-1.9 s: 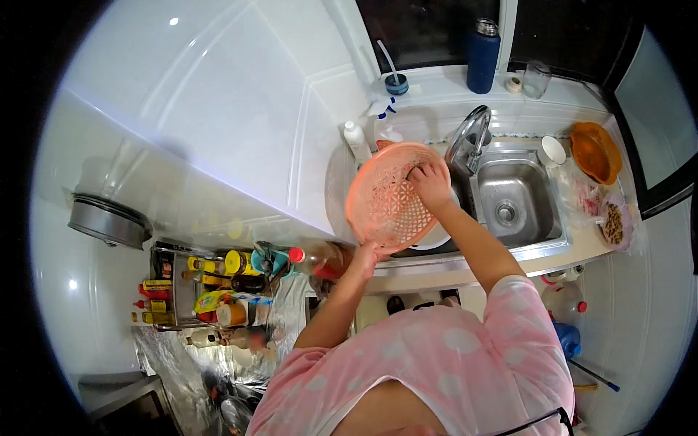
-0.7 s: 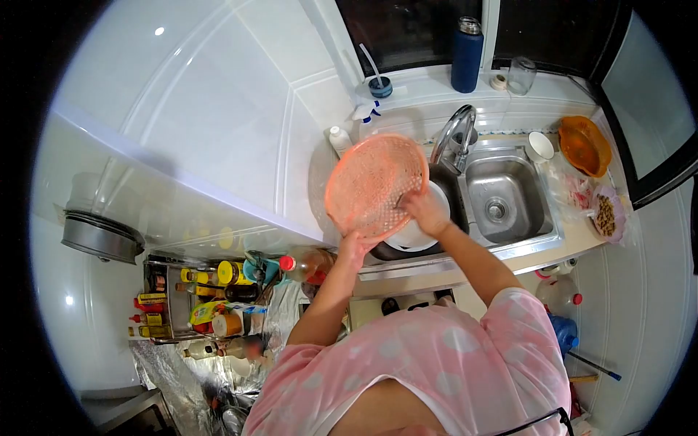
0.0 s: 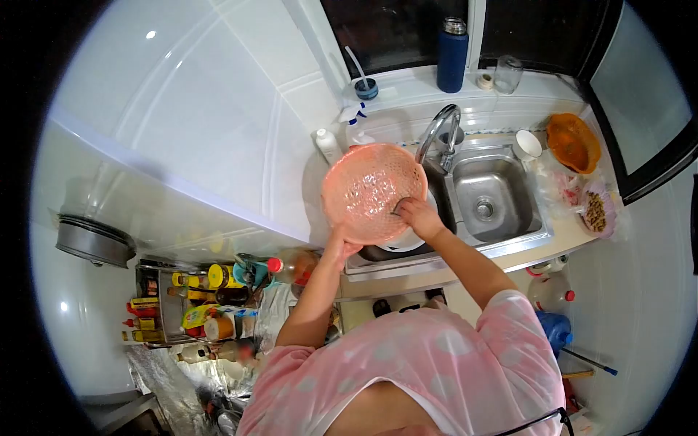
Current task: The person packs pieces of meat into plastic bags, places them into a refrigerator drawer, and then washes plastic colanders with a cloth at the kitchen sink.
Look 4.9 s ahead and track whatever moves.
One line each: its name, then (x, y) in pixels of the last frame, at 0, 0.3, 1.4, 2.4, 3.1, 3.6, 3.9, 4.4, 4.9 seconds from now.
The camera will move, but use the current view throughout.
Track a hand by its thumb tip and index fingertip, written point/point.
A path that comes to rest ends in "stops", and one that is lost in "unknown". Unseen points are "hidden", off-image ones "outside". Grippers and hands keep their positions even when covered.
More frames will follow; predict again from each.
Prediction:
pink plastic colander: (373, 194) (357, 185) (358, 183) (375, 176) (375, 184) (371, 189) (370, 191) (369, 175) (364, 182)
small grey dishcloth: (399, 208) (364, 228) (393, 193) (369, 232) (360, 224) (354, 226) (396, 189) (358, 232) (399, 190)
left hand: (347, 222)/(355, 223) (356, 218)/(370, 218) (350, 220)/(359, 214) (362, 217)/(370, 216) (357, 232)/(364, 226) (356, 238)/(366, 235) (353, 232)/(360, 228) (351, 223)/(357, 222) (348, 223)/(358, 218)
right hand: (405, 218)/(398, 213) (370, 238)/(363, 225) (402, 208)/(394, 196) (372, 244)/(365, 230) (373, 237)/(368, 223) (364, 246)/(356, 235) (402, 203)/(397, 195) (364, 239)/(355, 225) (401, 208)/(394, 195)

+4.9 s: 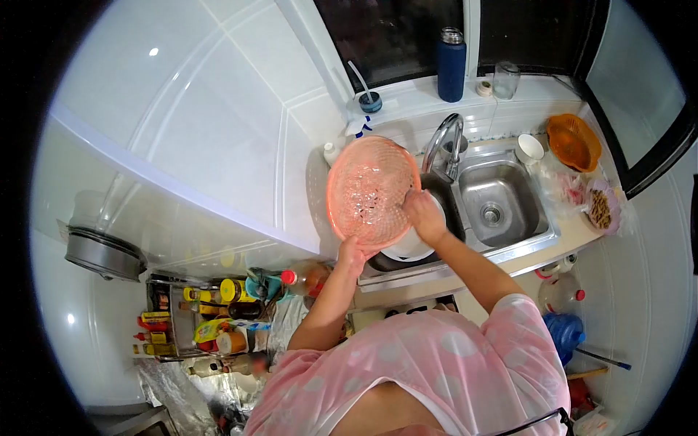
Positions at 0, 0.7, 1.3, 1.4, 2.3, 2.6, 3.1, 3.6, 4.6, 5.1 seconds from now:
pink plastic colander: (373, 194) (379, 192) (376, 203) (376, 204) (373, 187) (379, 187) (385, 198) (397, 213) (397, 223) (391, 224)
small grey dishcloth: (408, 199) (395, 224) (408, 215) (411, 203) (391, 228) (376, 239) (378, 253) (420, 221) (381, 218) (415, 194)
left hand: (359, 235)/(369, 229) (361, 223)/(367, 225) (362, 237)/(376, 233) (363, 238)/(376, 233) (366, 230)/(370, 228) (367, 233)/(374, 229) (366, 235)/(375, 232) (352, 230)/(351, 229) (342, 225)/(360, 221) (345, 227)/(361, 228)
right hand: (410, 217)/(402, 205) (403, 233)/(397, 226) (412, 226)/(406, 219) (419, 215)/(413, 207) (400, 237)/(394, 231) (390, 248)/(381, 241) (388, 258)/(376, 249) (413, 207)/(410, 208) (388, 235)/(382, 220) (413, 195)/(410, 189)

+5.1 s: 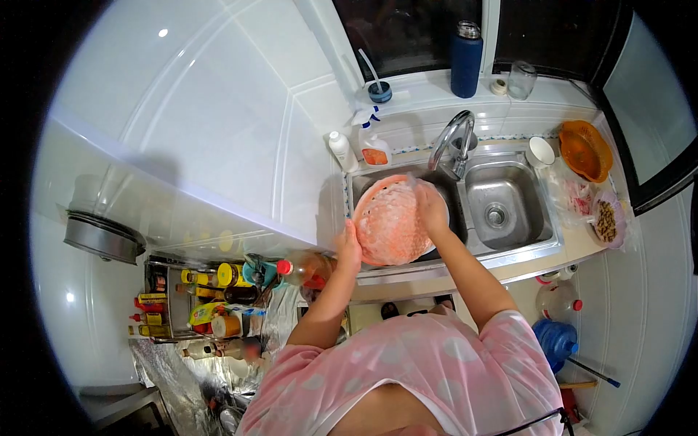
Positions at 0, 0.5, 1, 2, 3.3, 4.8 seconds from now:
pink plastic colander: (393, 220) (394, 210) (393, 216) (382, 208) (404, 228) (536, 184)
small grey dishcloth: (419, 191) (374, 218) (401, 198) (436, 187) (383, 212) (565, 202)
left hand: (345, 220)/(362, 222) (349, 215)/(368, 219) (354, 216)/(370, 214) (335, 221)/(350, 212) (359, 218)/(372, 218) (522, 199)/(512, 176)
right hand: (417, 192)/(414, 185) (376, 237)/(369, 224) (396, 198)/(391, 186) (438, 190)/(429, 188) (384, 232)/(384, 212) (559, 202)/(561, 198)

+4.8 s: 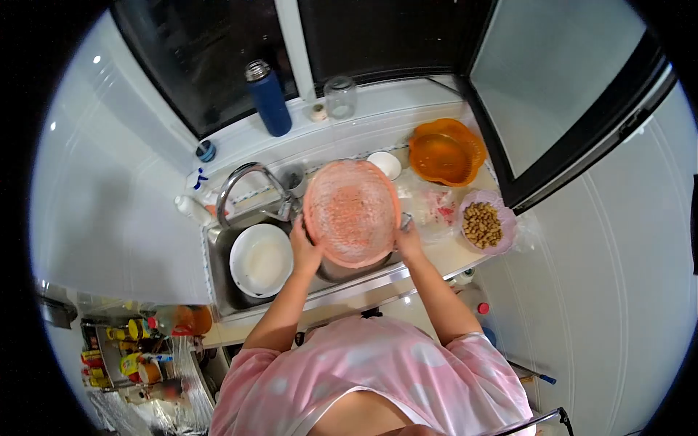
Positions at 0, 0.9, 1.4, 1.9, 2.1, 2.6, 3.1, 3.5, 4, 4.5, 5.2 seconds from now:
pink plastic colander: (351, 214) (319, 215) (330, 206) (344, 200) (344, 214) (325, 223) (315, 222) (314, 226) (298, 252) (295, 265) (339, 235)
orange flower-shaped colander: (446, 153) (446, 150) (434, 149) (403, 197) (387, 224) (368, 210) (368, 210) (368, 210) (368, 210) (368, 210) (327, 232)
stainless steel bowl: hidden hidden hidden (439, 155) (439, 155) (439, 155) (437, 157) (432, 147) (369, 221) (355, 229) hidden
small grey dishcloth: (405, 221) (435, 179) (449, 196) (418, 250) (403, 270) (441, 217) (448, 185) (444, 183) (399, 248) (368, 252) (381, 253)
left hand: (325, 237)/(308, 216) (309, 241)/(311, 236) (315, 231)/(320, 227) (324, 227)/(331, 221) (318, 238)/(325, 234) (307, 252)/(313, 240) (316, 246)/(318, 235) (310, 257)/(315, 244) (273, 291)/(276, 279) (269, 288)/(270, 281) (297, 250)/(303, 247)
right hand: (393, 225)/(400, 217) (444, 172)/(436, 176) (456, 185)/(449, 185) (427, 231)/(425, 228) (408, 251)/(405, 246) (448, 204)/(444, 205) (456, 176)/(455, 177) (453, 174)/(456, 178) (402, 230)/(409, 226) (373, 244)/(378, 244) (377, 236)/(378, 231)

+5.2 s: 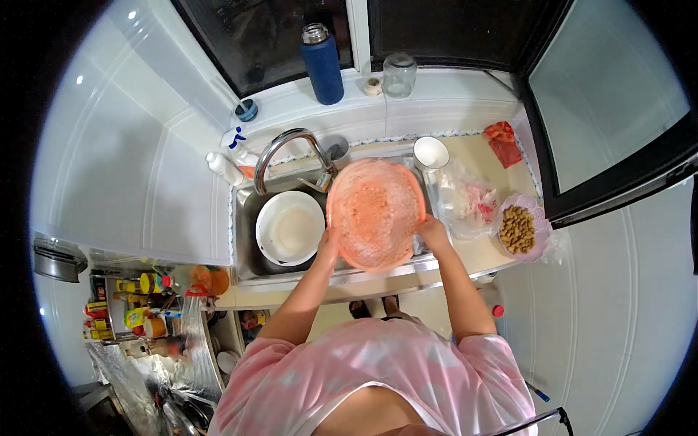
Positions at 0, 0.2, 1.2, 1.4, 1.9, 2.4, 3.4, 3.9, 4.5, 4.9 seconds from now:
pink plastic colander: (375, 215) (410, 196) (385, 213) stops
orange flower-shaped colander: (368, 212) (358, 215) (315, 227) (306, 230) (258, 241) (229, 223) (211, 219) (203, 212) stops
small grey dishcloth: (419, 242) (415, 241) (397, 233) (364, 243) (311, 236) (242, 241) (206, 246) (220, 225) (224, 214) (232, 213)
left hand: (334, 225)/(339, 223) (328, 217)/(333, 212) (276, 249)/(285, 244) (262, 256)/(277, 251) (239, 271)/(244, 260) (223, 262)/(226, 248) (217, 264)/(216, 248) (208, 255)/(206, 241) (191, 245)/(203, 236) (193, 242)/(205, 234)
right hand: (418, 224)/(419, 219) (445, 219)/(448, 214) (392, 215)/(396, 212) (356, 228)/(359, 223) (299, 220)/(297, 217) (246, 248)/(243, 243) (218, 264)/(212, 248) (227, 241)/(221, 226) (229, 234)/(224, 223) (243, 226)/(234, 218)

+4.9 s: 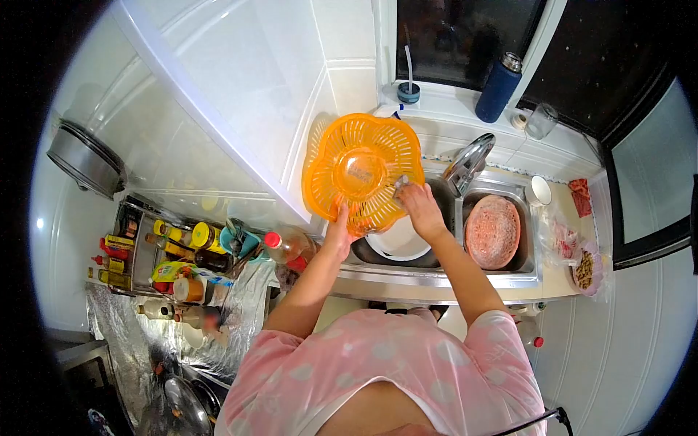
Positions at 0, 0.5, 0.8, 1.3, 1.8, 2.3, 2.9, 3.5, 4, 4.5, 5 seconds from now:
orange flower-shaped colander: (362, 173) (369, 184) (369, 169) (377, 181) (374, 178) (385, 182) (372, 177) (375, 177) (385, 184) (374, 182) (371, 171)
small grey dishcloth: (401, 186) (393, 203) (371, 224) (398, 189) (397, 193) (393, 207) (372, 218) (369, 218) (398, 210) (403, 187) (374, 221)
left hand: (343, 202)/(348, 198) (348, 205)/(351, 205) (360, 209)/(361, 205) (361, 229)/(362, 214) (361, 227)/(361, 211) (364, 222)/(365, 212) (356, 217)/(364, 214) (360, 221)/(365, 213) (365, 223)/(368, 212) (358, 220)/(361, 211) (357, 214)/(361, 206)
right hand: (411, 204)/(403, 193) (401, 223)/(392, 215) (374, 228)/(368, 214) (411, 214)/(396, 197) (405, 217)/(395, 201) (399, 227)/(389, 212) (379, 238)/(373, 222) (383, 243)/(369, 225) (401, 202)/(402, 195) (395, 206)/(392, 196) (384, 231)/(374, 221)

